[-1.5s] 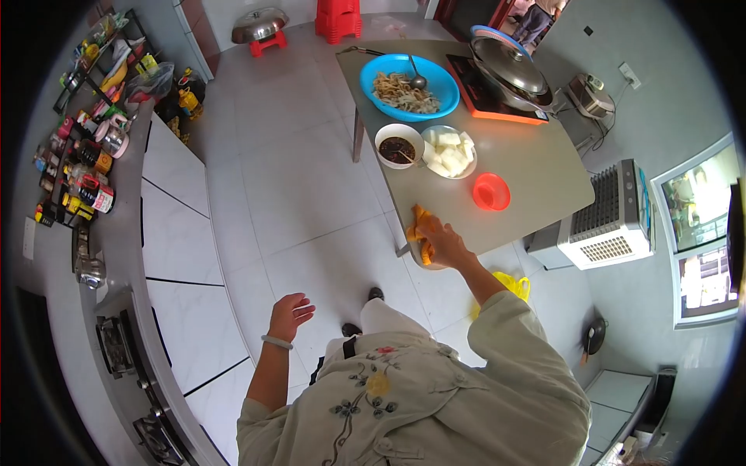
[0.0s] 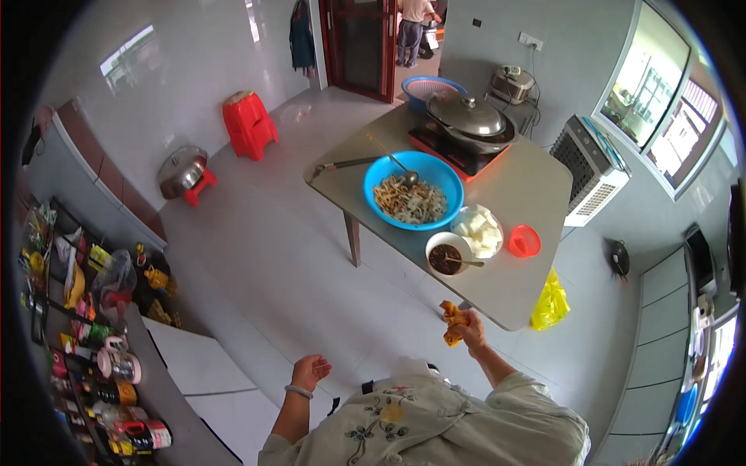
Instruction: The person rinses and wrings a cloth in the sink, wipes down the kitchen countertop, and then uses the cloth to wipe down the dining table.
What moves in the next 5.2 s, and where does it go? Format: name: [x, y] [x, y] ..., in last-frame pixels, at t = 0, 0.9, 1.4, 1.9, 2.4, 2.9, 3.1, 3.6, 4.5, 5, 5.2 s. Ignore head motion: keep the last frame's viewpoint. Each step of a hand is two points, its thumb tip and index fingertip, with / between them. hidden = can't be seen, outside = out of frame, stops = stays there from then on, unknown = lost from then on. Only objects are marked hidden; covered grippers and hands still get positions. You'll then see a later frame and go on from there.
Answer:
orange cloth: [452, 323] [308, 180] [328, 145] [356, 142] [383, 136] [386, 146] stops
black and orange induction cooker: [455, 151] [455, 151] [455, 151] [455, 151] [455, 151] [455, 151] [455, 151] [422, 152] stops
left hand: [317, 355]/[320, 356] [212, 302]/[215, 306] [216, 214]/[216, 216] [281, 140]/[282, 142] [301, 122]/[301, 125] [388, 80]/[390, 82] [427, 69]/[428, 73] [488, 103]/[478, 112] [492, 108]/[482, 123] [493, 103]/[481, 117] [495, 107]/[486, 123]
right hand: [453, 327]/[458, 316] [303, 173]/[308, 164] [316, 136]/[323, 132] [342, 131]/[350, 128] [369, 125]/[376, 119] [383, 128]/[391, 134] [404, 137]/[408, 148] [418, 141]/[423, 153] [420, 145]/[425, 152] stops

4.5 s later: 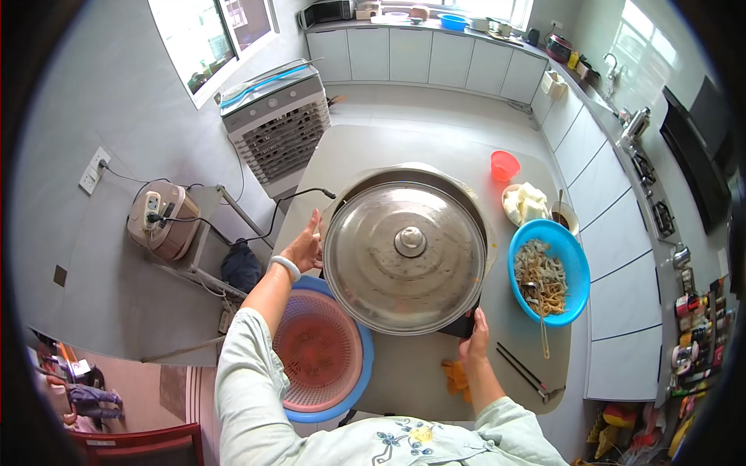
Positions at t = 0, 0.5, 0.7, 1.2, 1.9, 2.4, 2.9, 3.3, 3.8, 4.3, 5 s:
black and orange induction cooker: [443, 324] [443, 325] [436, 319] [410, 287] [408, 255] [409, 239] [410, 235] [409, 229] [398, 225] [402, 220] [400, 210]
wok with steel lid: [406, 250] [405, 250] [405, 242] [404, 224] [407, 198] [404, 187] [404, 180] [400, 176] [389, 171] [392, 171] [388, 164]
left hand: [314, 213]/[341, 236] [304, 211]/[336, 236] [305, 208]/[336, 230] [309, 197]/[340, 219] [323, 183]/[349, 199] [323, 176]/[346, 190] [326, 174]/[347, 186] [324, 172]/[342, 182] unknown
right hand: [478, 312]/[475, 302] [475, 312]/[474, 301] [474, 305]/[473, 293] [472, 278]/[471, 268] [476, 237]/[472, 228] [472, 222]/[468, 214] [472, 212]/[467, 205] [465, 207]/[461, 200] [458, 203]/[454, 196] [457, 200]/[455, 195] [451, 194]/[450, 188]

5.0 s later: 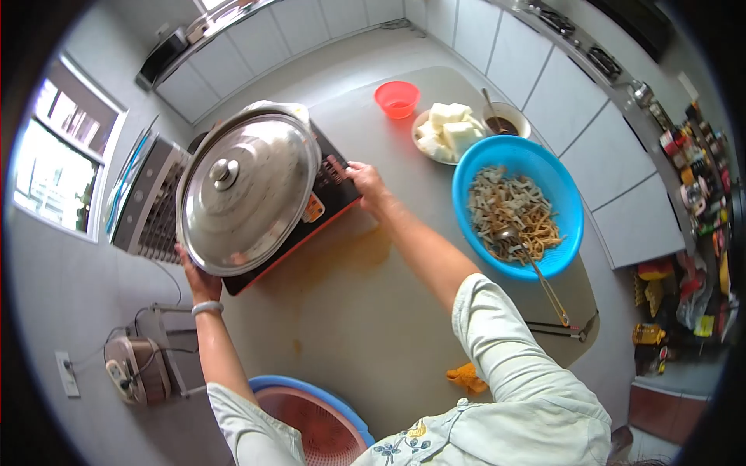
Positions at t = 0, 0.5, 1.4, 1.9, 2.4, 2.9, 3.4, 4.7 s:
orange cloth: [467, 379] [467, 379] [433, 340] [390, 201] [350, 262] [334, 265] [288, 293] [308, 328]
left hand: [177, 248]/[199, 231] [171, 268]/[192, 272] [227, 458]/[228, 448] outside outside outside outside outside
right hand: [345, 170]/[343, 162] [354, 177]/[360, 171] [448, 341]/[430, 327] [387, 212]/[397, 184] [363, 266]/[340, 246] [315, 278]/[310, 254] [283, 300]/[269, 284] [310, 317]/[294, 311]

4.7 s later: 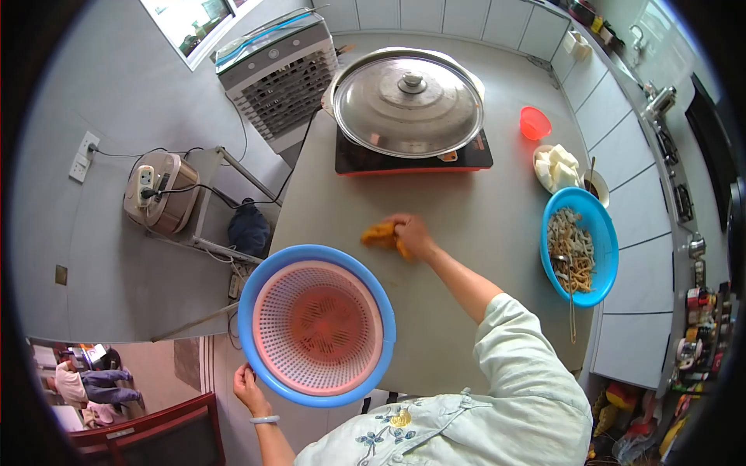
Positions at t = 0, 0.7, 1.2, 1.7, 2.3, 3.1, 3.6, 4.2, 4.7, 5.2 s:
orange cloth: [384, 238] [387, 261] [429, 306] [429, 306] [429, 306] [429, 306] [429, 306] [421, 304] [487, 244] [486, 211]
black and orange induction cooker: [411, 160] [411, 160] [411, 160] [415, 153] [420, 155] [412, 184] [421, 188] stops
wok with steel lid: [407, 103] [407, 103] [407, 103] [418, 99] [425, 100] [420, 126] stops
left hand: [246, 369]/[248, 364] [224, 365]/[227, 360] [277, 192]/[279, 188] [345, 163]/[348, 166] [359, 157]/[350, 158] [312, 204]/[307, 192] [223, 351]/[219, 338] [272, 381]/[276, 377] [279, 390]/[286, 388] [285, 392]/[292, 389]
right hand: [395, 228]/[383, 217] [382, 261]/[370, 267] [484, 205]/[483, 192] [507, 154]/[505, 146] [504, 158]/[506, 156] [507, 205]/[513, 199] [470, 275]/[466, 265] [437, 307]/[432, 290] [504, 241]/[497, 233] [505, 207]/[494, 200]

